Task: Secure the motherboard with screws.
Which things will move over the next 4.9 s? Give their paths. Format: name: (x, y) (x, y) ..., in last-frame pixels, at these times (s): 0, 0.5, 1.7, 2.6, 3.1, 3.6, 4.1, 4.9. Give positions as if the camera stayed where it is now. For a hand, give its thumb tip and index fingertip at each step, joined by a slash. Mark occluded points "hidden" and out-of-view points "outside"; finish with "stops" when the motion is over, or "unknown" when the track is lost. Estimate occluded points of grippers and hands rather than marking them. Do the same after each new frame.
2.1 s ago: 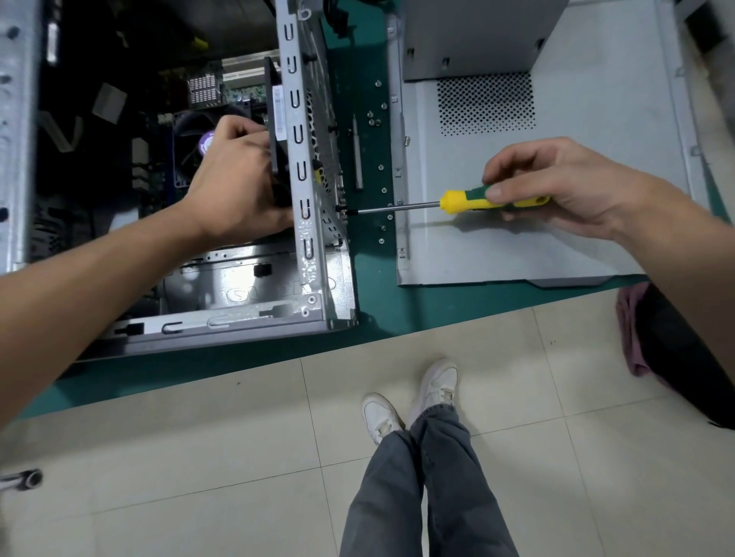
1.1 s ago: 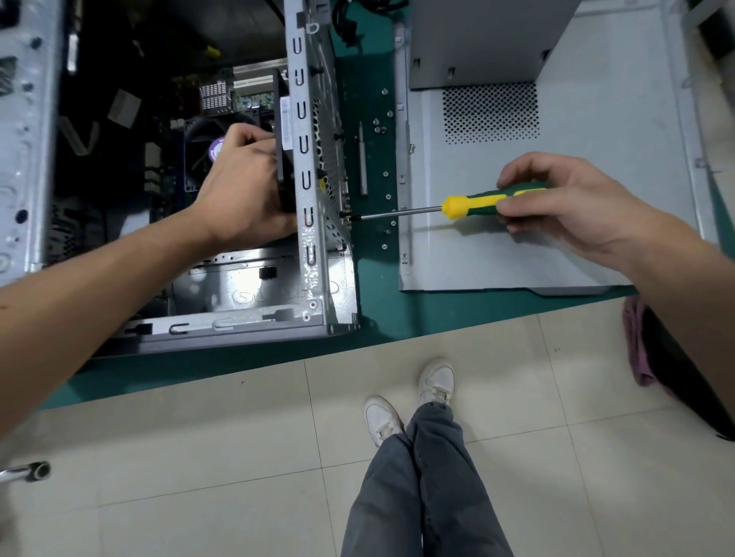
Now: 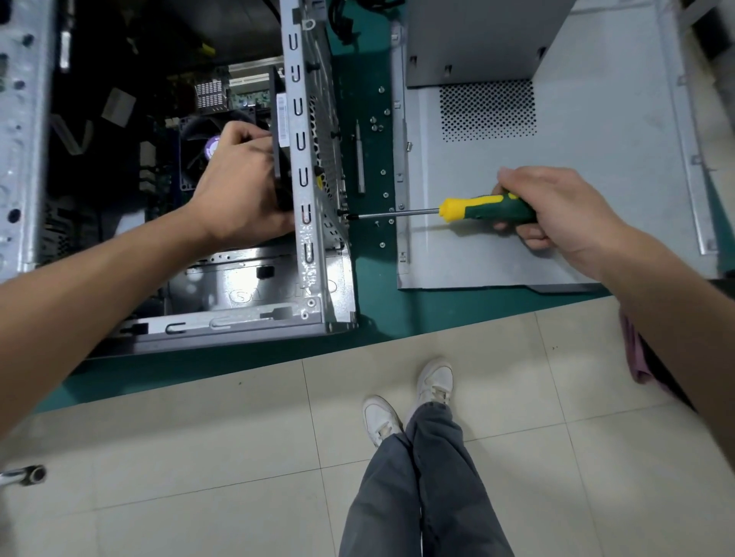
right hand: (498, 177)/(502, 195) (504, 176)/(506, 190) (502, 182)/(505, 183) (497, 164)/(502, 195) (506, 172)/(511, 173) (503, 161)/(501, 198) (505, 169)/(508, 168) (502, 175)/(505, 180)

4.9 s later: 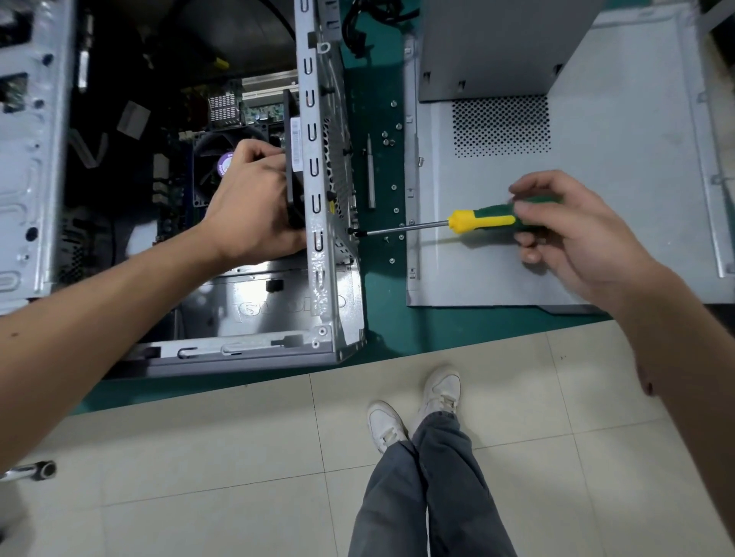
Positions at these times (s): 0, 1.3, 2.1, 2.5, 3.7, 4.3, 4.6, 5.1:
yellow and green screwdriver: (469, 221) (470, 229) (469, 228) (470, 229) (503, 227) (438, 113) (323, 17) (299, 43)
left hand: (327, 212)/(303, 219) (325, 212)/(306, 217) (329, 213)/(306, 218) (330, 215)/(304, 219) (303, 236)/(304, 229) (274, 261)/(317, 222) (273, 275)/(308, 208) (254, 262)/(297, 231)
right hand: (516, 195)/(518, 199) (515, 191)/(513, 223) (515, 193)/(510, 217) (516, 187)/(511, 223) (551, 238)/(525, 262) (405, 144)/(414, 158) (294, 24)/(327, 41) (298, 67)/(316, 33)

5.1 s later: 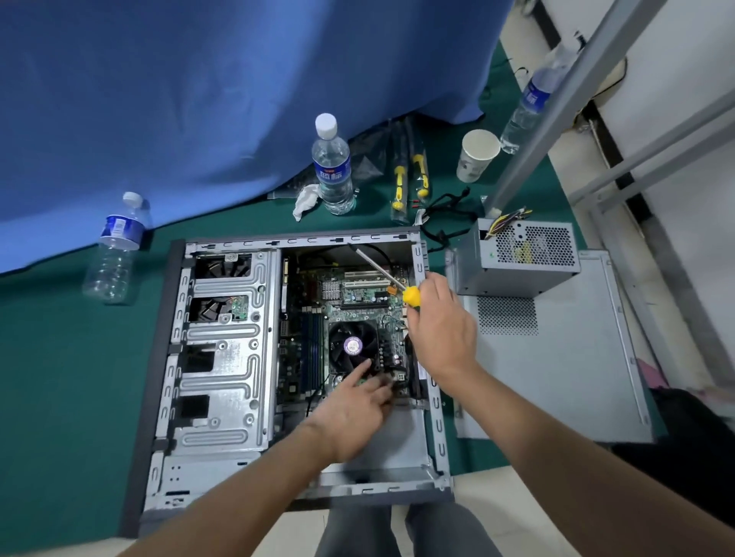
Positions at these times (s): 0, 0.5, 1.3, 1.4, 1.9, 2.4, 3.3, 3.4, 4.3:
yellow and green screwdriver: (411, 296) (413, 298) (503, 374) (498, 376) (477, 368) (457, 357) (420, 310) (405, 314) (451, 313)
left hand: (366, 413)/(390, 390) (304, 366)/(294, 316) (304, 364)/(298, 335) (303, 363)/(299, 336) (304, 362)/(299, 341) (306, 361)/(299, 343) (324, 348)/(319, 320) (347, 342)/(345, 318) (306, 325)/(307, 306)
right hand: (410, 309)/(421, 293) (409, 311)/(420, 293) (485, 377)/(499, 394) (485, 382)/(493, 396) (463, 372)/(464, 382) (446, 363)/(449, 372) (380, 313)/(385, 326) (365, 317)/(369, 332) (422, 316)/(456, 324)

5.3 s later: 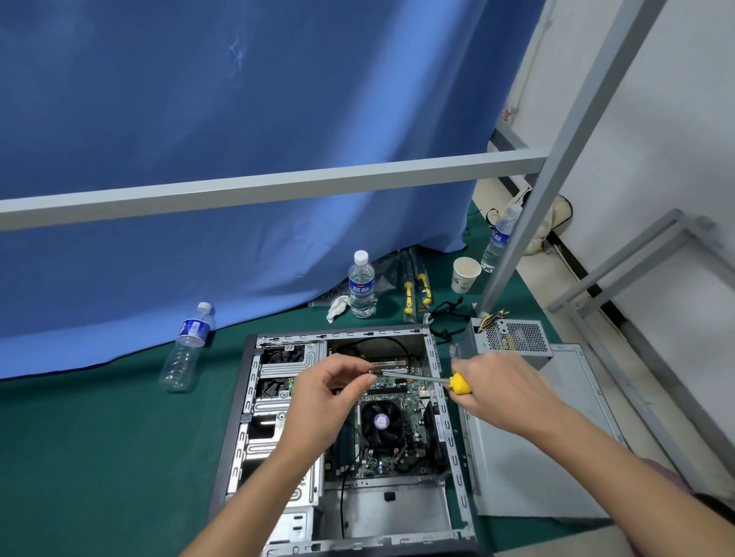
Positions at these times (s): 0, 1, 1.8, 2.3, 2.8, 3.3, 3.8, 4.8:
yellow and green screwdriver: (458, 384) (442, 343) (430, 323) (423, 334) (421, 323) (418, 328) (417, 335) (416, 339)
small metal screw: (377, 371) (390, 380) hidden hidden hidden hidden hidden hidden
left hand: (373, 379)/(373, 370) (392, 386)/(391, 381) (415, 373)/(412, 368) (403, 377)/(402, 375) (410, 367)/(413, 367) (407, 367)/(413, 365) (409, 369)/(411, 368) (410, 384)/(414, 379)
right hand: (452, 385)/(466, 389) (452, 339)/(447, 323) (428, 321)/(426, 302) (432, 326)/(418, 310) (423, 314)/(412, 303) (417, 321)/(411, 315) (426, 326)/(422, 330) (428, 327)/(416, 333)

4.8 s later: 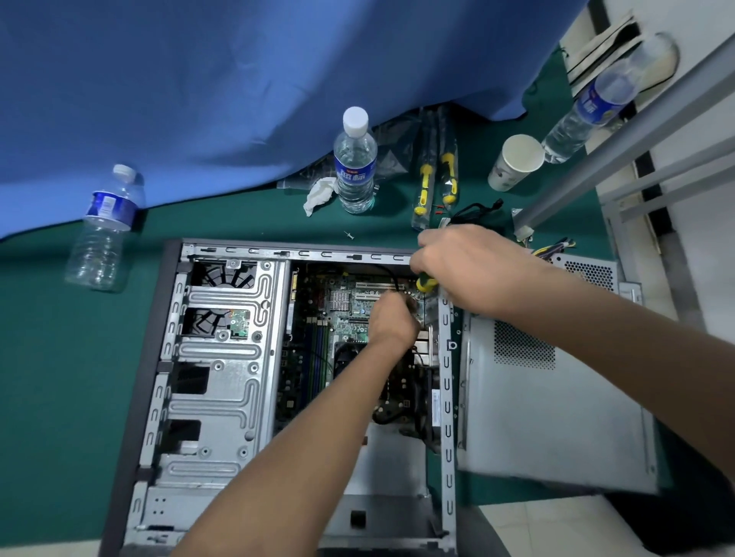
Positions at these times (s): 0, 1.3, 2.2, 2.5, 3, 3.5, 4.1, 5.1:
left hand: (404, 320)/(411, 312) (280, 336)/(269, 294) stops
right hand: (447, 266)/(426, 271) (419, 270)/(416, 265) (401, 277)/(419, 264) (407, 268)/(424, 254) (408, 281)/(413, 264) (422, 277)/(410, 263) (396, 274)/(416, 258) (417, 276)/(405, 261)

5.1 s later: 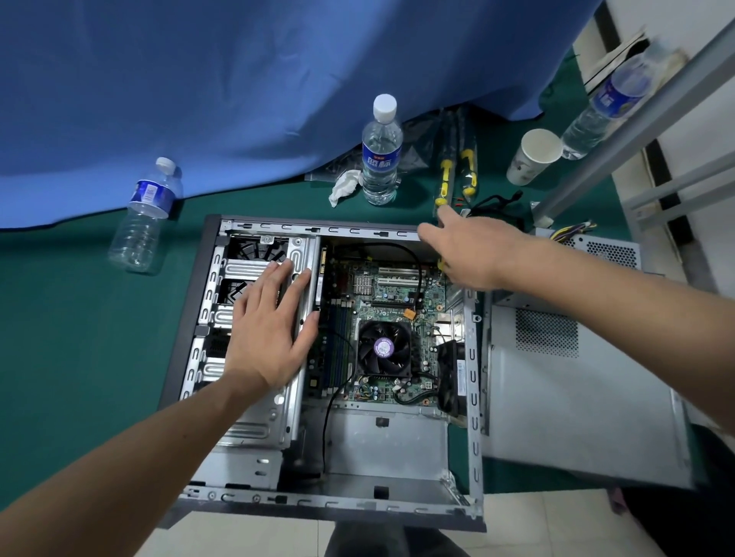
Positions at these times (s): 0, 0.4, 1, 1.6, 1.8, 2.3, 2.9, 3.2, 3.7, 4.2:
yellow and green screwdriver: (442, 265) (442, 268) (446, 264) (445, 270) (444, 265) (447, 269) (485, 295) (567, 353) (516, 380) (498, 370)
left hand: (311, 310)/(302, 272) (312, 311)/(303, 273) (312, 311)/(303, 273) (309, 311)/(301, 272) (309, 312)/(302, 272) (312, 311)/(303, 273) (317, 310)/(306, 271) (332, 327)/(300, 277) (333, 334)/(300, 279) (330, 333)/(299, 280)
right hand: (445, 250)/(434, 236) (443, 250)/(434, 232) (441, 244)/(448, 230) (426, 252)/(452, 239) (450, 256)/(445, 245) (428, 245)/(460, 247) (526, 304)/(518, 310) (534, 407)/(520, 374) (491, 396)/(505, 408) (477, 392)/(486, 393)

